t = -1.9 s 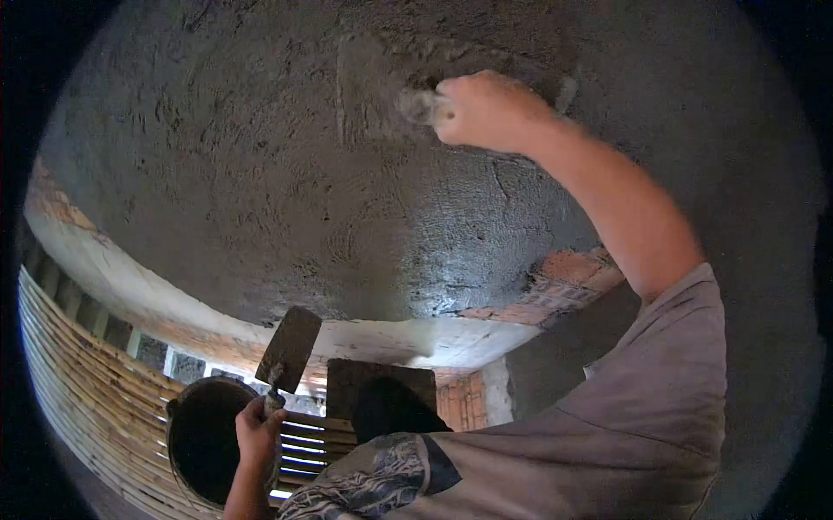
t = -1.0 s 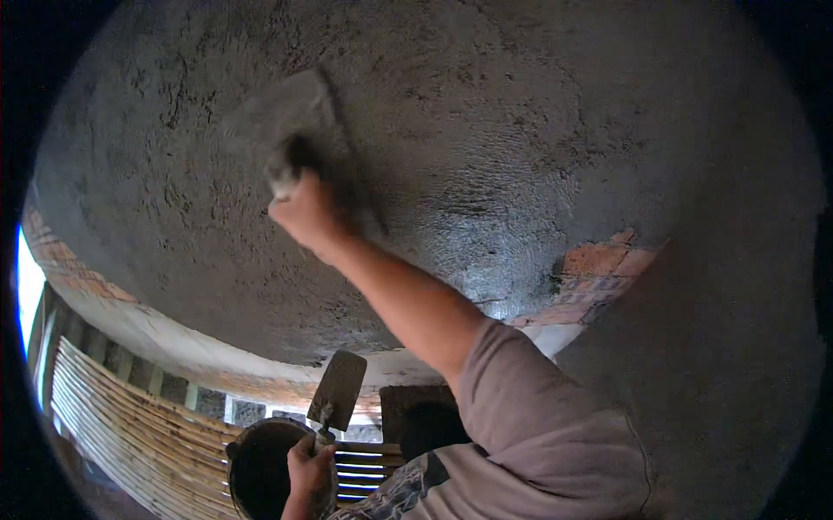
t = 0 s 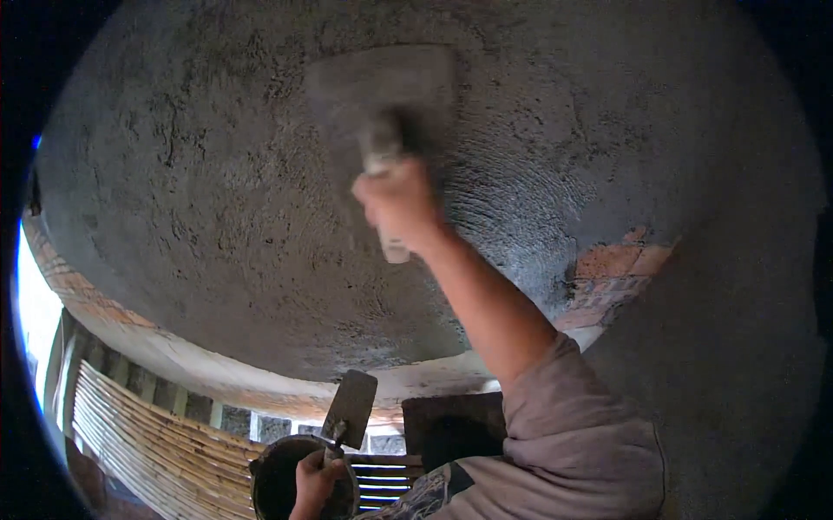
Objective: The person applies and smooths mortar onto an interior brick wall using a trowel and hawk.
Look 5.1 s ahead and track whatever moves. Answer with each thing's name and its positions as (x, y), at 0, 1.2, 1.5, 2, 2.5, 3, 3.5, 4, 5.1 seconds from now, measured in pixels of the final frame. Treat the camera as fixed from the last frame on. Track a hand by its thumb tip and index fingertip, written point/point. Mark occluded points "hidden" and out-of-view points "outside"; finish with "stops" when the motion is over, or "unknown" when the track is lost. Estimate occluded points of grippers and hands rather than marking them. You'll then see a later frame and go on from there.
large rectangular plastering float: (385, 136) (526, 108) (465, 81) (544, 103) (570, 95) (623, 200) (396, 298) (370, 361) (386, 316)
narrow steel trowel: (348, 413) (328, 412) (332, 412) (316, 422) (315, 417) (467, 291) (357, 267) (419, 243) (608, 378)
black mortar bucket with wire handle: (303, 482) (303, 482) (303, 482) (303, 482) (303, 482) (303, 482) (303, 482) (303, 482) (526, 265)
left hand: (341, 468)/(339, 462) (317, 468)/(314, 460) (318, 464)/(316, 457) (309, 471)/(309, 466) (307, 463)/(310, 463) (431, 329)/(427, 333) (394, 322)/(406, 311) (379, 394)/(383, 385) (441, 314)/(424, 316)
right hand: (364, 193)/(364, 191) (523, 130)/(525, 126) (451, 106)/(455, 109) (519, 108)/(522, 112) (570, 104)/(571, 107) (630, 214)/(631, 211) (418, 322)/(410, 296) (452, 317)/(454, 304) (634, 432)/(629, 415)

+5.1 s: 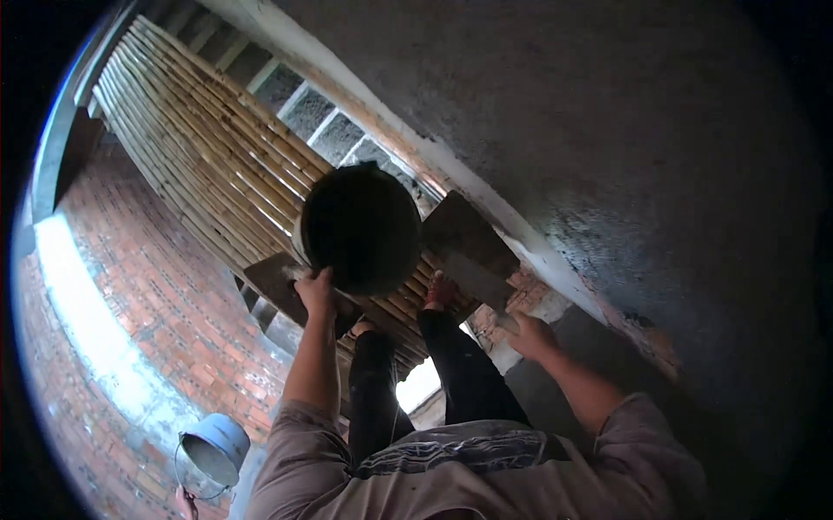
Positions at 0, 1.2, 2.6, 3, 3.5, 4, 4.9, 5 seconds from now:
large rectangular plastering float: (294, 291) (331, 324) (250, 359) (284, 296) (308, 261) (315, 266) (326, 260) (321, 262)
narrow steel trowel: (482, 286) (560, 364) (527, 369) (516, 315) (509, 282) (509, 268) (462, 226) (438, 208)
black mortar bucket with wire handle: (359, 230) (435, 316) (321, 310) (357, 235) (356, 215) (354, 218) (370, 215) (367, 217)
left hand: (328, 272)/(321, 274) (386, 334)/(381, 331) (278, 333)/(280, 324) (299, 273)/(301, 273) (309, 244)/(306, 234) (312, 235)/(311, 235) (328, 230)/(328, 230) (322, 232)/(323, 232)
right hand: (510, 336)/(512, 317) (583, 419)/(575, 402) (539, 410)/(546, 398) (522, 336)/(528, 337) (488, 295)/(490, 297) (479, 276)/(480, 275) (465, 261)/(464, 252) (454, 246)/(453, 232)

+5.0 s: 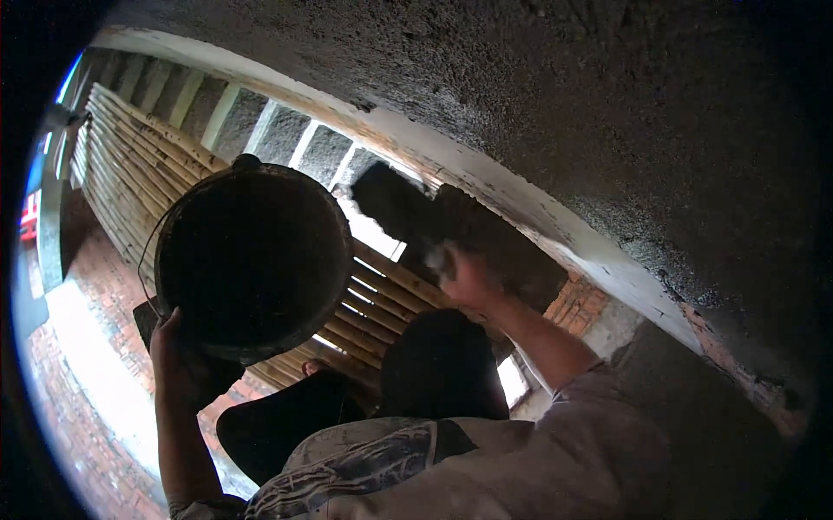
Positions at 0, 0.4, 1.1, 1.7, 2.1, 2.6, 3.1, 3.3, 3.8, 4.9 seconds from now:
large rectangular plastering float: (189, 359) (188, 364) (197, 368) (203, 377) (196, 373) (199, 373) (199, 371) (200, 373) (203, 372) (198, 378)
narrow steel trowel: (400, 211) (386, 182) (439, 268) (441, 209) (467, 249) (452, 282) (466, 254) (469, 256) (473, 270) (316, 147)
left hand: (175, 309)/(188, 305) (175, 316)/(189, 311) (179, 321)/(190, 318) (182, 324)/(194, 323) (179, 322)/(187, 320) (179, 324)/(187, 321) (182, 325)/(191, 321) (180, 321)/(192, 321) (187, 321)/(197, 318) (179, 332)/(191, 329)
right hand: (444, 279)/(440, 251) (431, 247)/(431, 229) (475, 297)/(474, 298) (442, 263)/(443, 265) (465, 291)/(465, 291) (485, 299)/(486, 290) (506, 272)/(508, 264) (507, 272)/(509, 266) (516, 285)/(519, 274) (359, 232)/(364, 207)

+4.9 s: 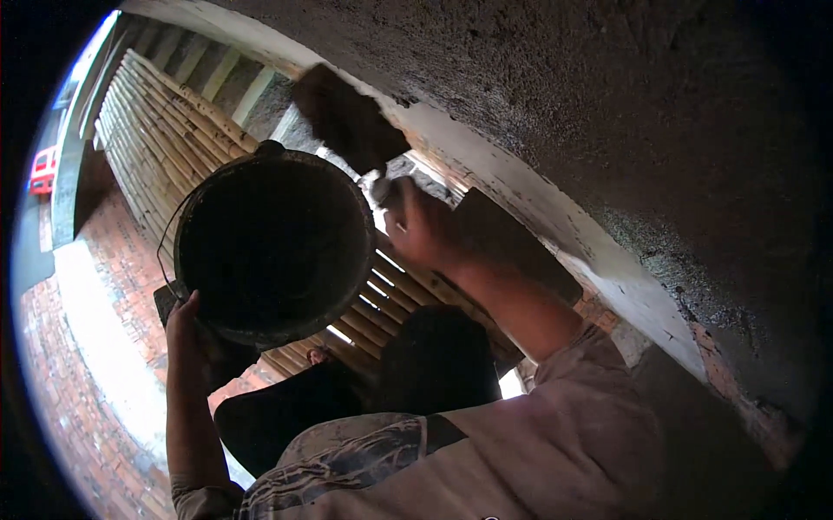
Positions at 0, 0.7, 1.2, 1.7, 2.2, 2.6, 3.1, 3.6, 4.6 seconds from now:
large rectangular plastering float: (206, 346) (204, 342) (210, 346) (209, 344) (212, 339) (216, 336) (214, 328) (215, 331) (221, 332)
narrow steel trowel: (353, 127) (515, 329) (499, 282) (561, 335) (562, 344) (560, 350) (512, 280) (495, 220) (561, 280)
left hand: (192, 297)/(204, 296) (191, 292)/(201, 292) (199, 289)/(207, 288) (196, 294)/(211, 293) (199, 289)/(210, 293) (202, 290)/(214, 295) (198, 280)/(210, 283) (199, 280)/(215, 282) (209, 280)/(218, 281)
right hand: (388, 213)/(395, 190) (534, 351)/(536, 342) (515, 314)/(522, 305) (555, 366)/(557, 361) (553, 375)/(551, 371) (572, 380)/(569, 376) (527, 311)/(528, 302) (497, 278)/(509, 259) (529, 309)/(540, 305)

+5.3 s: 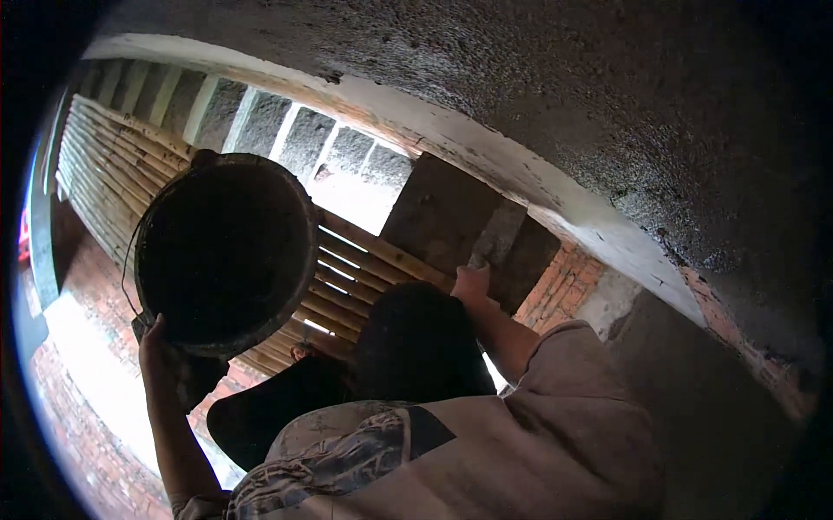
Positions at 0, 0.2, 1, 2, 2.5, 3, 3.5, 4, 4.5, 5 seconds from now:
large rectangular plastering float: (180, 367) (181, 370) (173, 380) (162, 394) (178, 385) (146, 366) (114, 347) (110, 341) (108, 337) (109, 332)
narrow steel trowel: (497, 237) (442, 224) (400, 189) (177, 332) (211, 319) (186, 362) (179, 339) (173, 315) (172, 290) (157, 293)
black mortar bucket with wire handle: (225, 255) (224, 259) (211, 278) (201, 341) (205, 338) (175, 334) (162, 341) (164, 320) (167, 317) (176, 323)
left hand: (161, 316)/(175, 312) (161, 321)/(174, 317) (156, 345)/(166, 340) (152, 368)/(161, 371) (154, 360)/(175, 362) (141, 348)/(164, 358) (119, 327)/(138, 335) (115, 328)/(128, 321) (119, 328)/(130, 322) (125, 333)/(133, 325)
right hand: (456, 272)/(462, 260) (447, 270)/(451, 259) (442, 221)/(439, 213) (229, 358)/(224, 344) (240, 341)/(242, 322) (215, 389)/(218, 385) (175, 254)/(197, 250) (192, 336)/(203, 327) (183, 290)/(187, 286) (187, 333)/(191, 328)

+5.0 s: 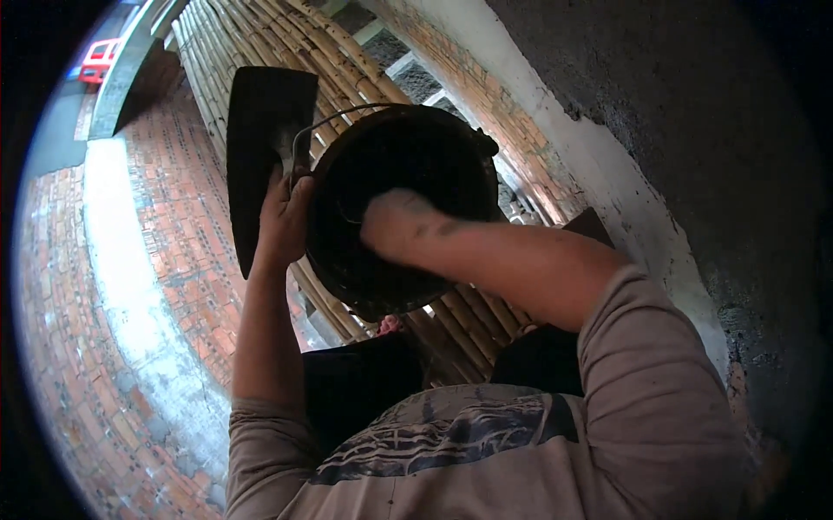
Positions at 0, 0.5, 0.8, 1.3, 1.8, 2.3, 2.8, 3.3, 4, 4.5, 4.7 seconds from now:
large rectangular plastering float: (268, 159) (261, 166) (265, 161) (261, 154) (271, 143) (275, 154) (264, 160) (275, 161) (275, 153) (295, 162) (289, 157)
narrow steel trowel: (383, 164) (363, 153) hidden hidden hidden hidden hidden hidden hidden hidden hidden
black mortar bucket with wire handle: (401, 211) (396, 199) (390, 216) (384, 214) (394, 210) (395, 219) (396, 217) (409, 217) (411, 209) (421, 213) (420, 207)
left hand: (302, 176)/(313, 176) (293, 175)/(302, 172) (298, 188)/(307, 183) (305, 167)/(315, 173) (316, 154)/(324, 160) (322, 171)/(330, 172) (311, 169)/(322, 167) (329, 179)/(335, 175) (333, 173)/(343, 174) (344, 177)/(352, 177) (343, 176)/(349, 176)
right hand: (371, 229)/(376, 226) (351, 171)/(350, 163) (387, 301)/(378, 299) (438, 223)/(440, 216) (383, 233)/(396, 234) (433, 249)/(440, 246) (439, 246)/(442, 240) (426, 222)/(428, 218) (439, 223)/(439, 216) (440, 246)/(442, 240) (442, 203)/(445, 201)

